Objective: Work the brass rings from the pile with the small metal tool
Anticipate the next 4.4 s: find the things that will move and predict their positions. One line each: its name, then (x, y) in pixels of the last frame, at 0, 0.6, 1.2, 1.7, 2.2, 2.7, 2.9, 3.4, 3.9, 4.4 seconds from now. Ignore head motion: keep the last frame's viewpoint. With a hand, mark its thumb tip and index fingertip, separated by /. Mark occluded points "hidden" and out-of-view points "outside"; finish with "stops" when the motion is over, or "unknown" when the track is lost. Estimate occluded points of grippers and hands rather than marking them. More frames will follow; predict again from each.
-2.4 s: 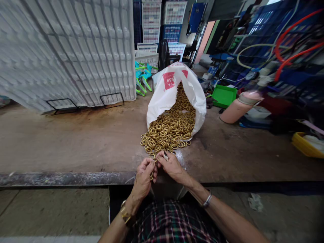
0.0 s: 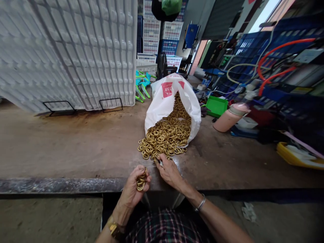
small metal tool: (160, 162) (169, 161) (169, 161) (173, 160) (167, 162) (168, 163) (168, 163) (165, 166) (165, 165) (159, 172)
bunch of brass rings: (141, 181) (150, 176) (156, 170) (153, 168) (153, 171) (155, 181) (155, 183) stops
left hand: (145, 170)/(142, 172) (153, 164)/(153, 167) (160, 167)/(161, 162) (155, 165)/(156, 167) (158, 167)/(159, 170) (158, 168)/(158, 171) stops
right hand: (158, 162)/(157, 161) (163, 159)/(162, 163) (163, 162)/(163, 168) (167, 157)/(164, 158) (159, 161)/(160, 168) (159, 163)/(159, 168) (160, 162)/(159, 167) (158, 164)/(156, 167) (159, 163)/(157, 167) (161, 174)/(157, 172)

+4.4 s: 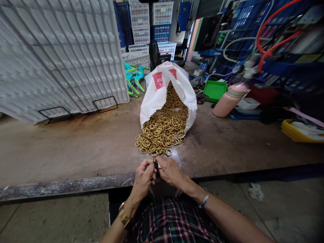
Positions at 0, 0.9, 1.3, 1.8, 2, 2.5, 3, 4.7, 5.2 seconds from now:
small metal tool: (157, 165) (154, 167) (161, 157) (157, 161) (160, 161) (159, 162) (158, 162) (163, 155) (161, 156)
bunch of brass rings: (151, 177) (149, 179) (147, 183) (146, 178) (146, 178) (147, 179) (145, 180) hidden hidden
left hand: (153, 163)/(154, 167) (151, 166)/(152, 174) (150, 168)/(150, 171) (147, 163)/(148, 168) (148, 163)/(147, 168) (150, 164)/(149, 169) (149, 167)/(149, 169) unknown
right hand: (159, 166)/(156, 165) (159, 168)/(155, 165) (156, 157)/(157, 165) (151, 163)/(151, 166) (154, 162)/(152, 163) (153, 162)/(151, 164) (150, 163)/(148, 164) (166, 157)/(161, 152) (165, 158)/(160, 154)

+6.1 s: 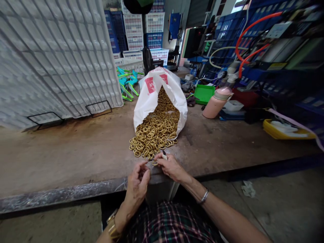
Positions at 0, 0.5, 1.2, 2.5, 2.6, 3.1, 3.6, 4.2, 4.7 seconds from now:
small metal tool: (165, 155) (160, 161) (159, 159) (163, 154) (162, 157) (159, 161) (156, 163) (152, 169) (149, 171)
bunch of brass rings: (154, 163) (152, 166) (151, 167) (147, 173) (147, 173) (149, 167) (147, 168) (147, 169) (145, 171)
left hand: (149, 171)/(148, 163) (152, 166)/(153, 171) (151, 167)/(152, 171) (148, 170)/(148, 173) (148, 171)/(147, 169) (149, 166)/(150, 166) (148, 166)/(150, 172) (146, 167)/(147, 173) (144, 168)/(146, 175)
right hand: (156, 161)/(155, 160) (152, 163)/(153, 166) (153, 162)/(153, 168) (162, 157)/(161, 151) (162, 158)/(161, 151) (153, 161)/(150, 162) (149, 163)/(150, 167) (153, 170)/(150, 171) (155, 171)/(150, 168)

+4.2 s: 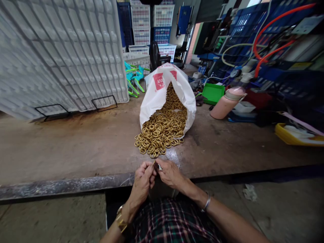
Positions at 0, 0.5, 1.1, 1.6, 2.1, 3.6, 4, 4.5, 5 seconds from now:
small metal tool: (158, 167) (155, 168) (155, 154) (162, 157) (161, 160) (154, 167) (155, 154) (154, 148) (160, 151)
bunch of brass rings: (154, 166) (152, 168) (144, 175) (146, 173) (151, 167) (150, 170) (143, 177) (140, 174) (144, 160)
left hand: (153, 164)/(154, 170) (151, 165)/(152, 173) (147, 168)/(148, 166) (149, 161)/(149, 161) (152, 162)/(153, 165) (150, 166)/(149, 172) (145, 163)/(147, 169) (142, 162)/(142, 164) (148, 154)/(149, 157)
right hand: (159, 168)/(156, 168) (160, 169)/(156, 165) (157, 156)/(157, 152) (157, 156)/(154, 157) (153, 159)/(153, 162) (159, 171)/(153, 168) (157, 156)/(153, 150) (156, 152)/(152, 149) (151, 151)/(150, 156)

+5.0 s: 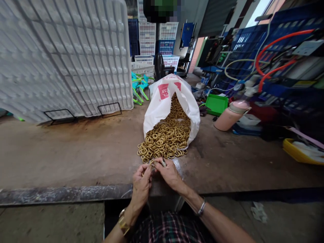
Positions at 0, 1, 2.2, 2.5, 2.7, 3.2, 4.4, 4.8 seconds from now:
small metal tool: (164, 163) (163, 168) (157, 176) (156, 176) (157, 177) (152, 167) (155, 168) (160, 167)
bunch of brass rings: (147, 171) (154, 183) (153, 185) (153, 185) (153, 185) (145, 194) (141, 178) (149, 180)
left hand: (151, 165)/(152, 168) (156, 174)/(156, 179) (154, 173)/(153, 181) (155, 173)/(154, 181) (155, 174)/(154, 182) (147, 181)/(149, 188) (146, 171)/(146, 174) (151, 171)/(152, 174)
right hand: (155, 162)/(153, 167) (157, 166)/(159, 175) (161, 178)/(156, 173) (161, 178)/(156, 174) (160, 178)/(155, 177) (155, 169)/(151, 164) (149, 168)/(151, 176) (152, 168)/(152, 171)

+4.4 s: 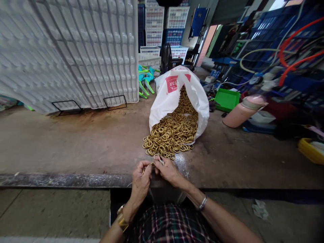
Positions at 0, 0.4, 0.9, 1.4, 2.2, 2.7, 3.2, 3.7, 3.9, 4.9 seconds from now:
small metal tool: (161, 161) (165, 160) (168, 158) (164, 162) (161, 158) (156, 157) (164, 159) (164, 161) (164, 163) (169, 164)
bunch of brass rings: (147, 169) (155, 172) (157, 172) (156, 174) (146, 176) (139, 176) (151, 174) (151, 172) (155, 176) (156, 183)
left hand: (152, 163)/(151, 166) (157, 163)/(157, 166) (160, 162)/(160, 167) (158, 162)/(157, 167) (147, 163)/(148, 170) (141, 165)/(141, 166) (154, 164)/(153, 165) (158, 168)/(158, 168) (158, 167)/(159, 170) (159, 172)/(161, 176)
right hand: (155, 161)/(156, 169) (158, 160)/(158, 164) (162, 159)/(160, 162) (162, 163)/(157, 161) (163, 162)/(159, 157) (157, 160)/(158, 155) (158, 159)/(158, 161) (157, 160)/(159, 165) (157, 161)/(159, 167) (161, 163)/(161, 171)

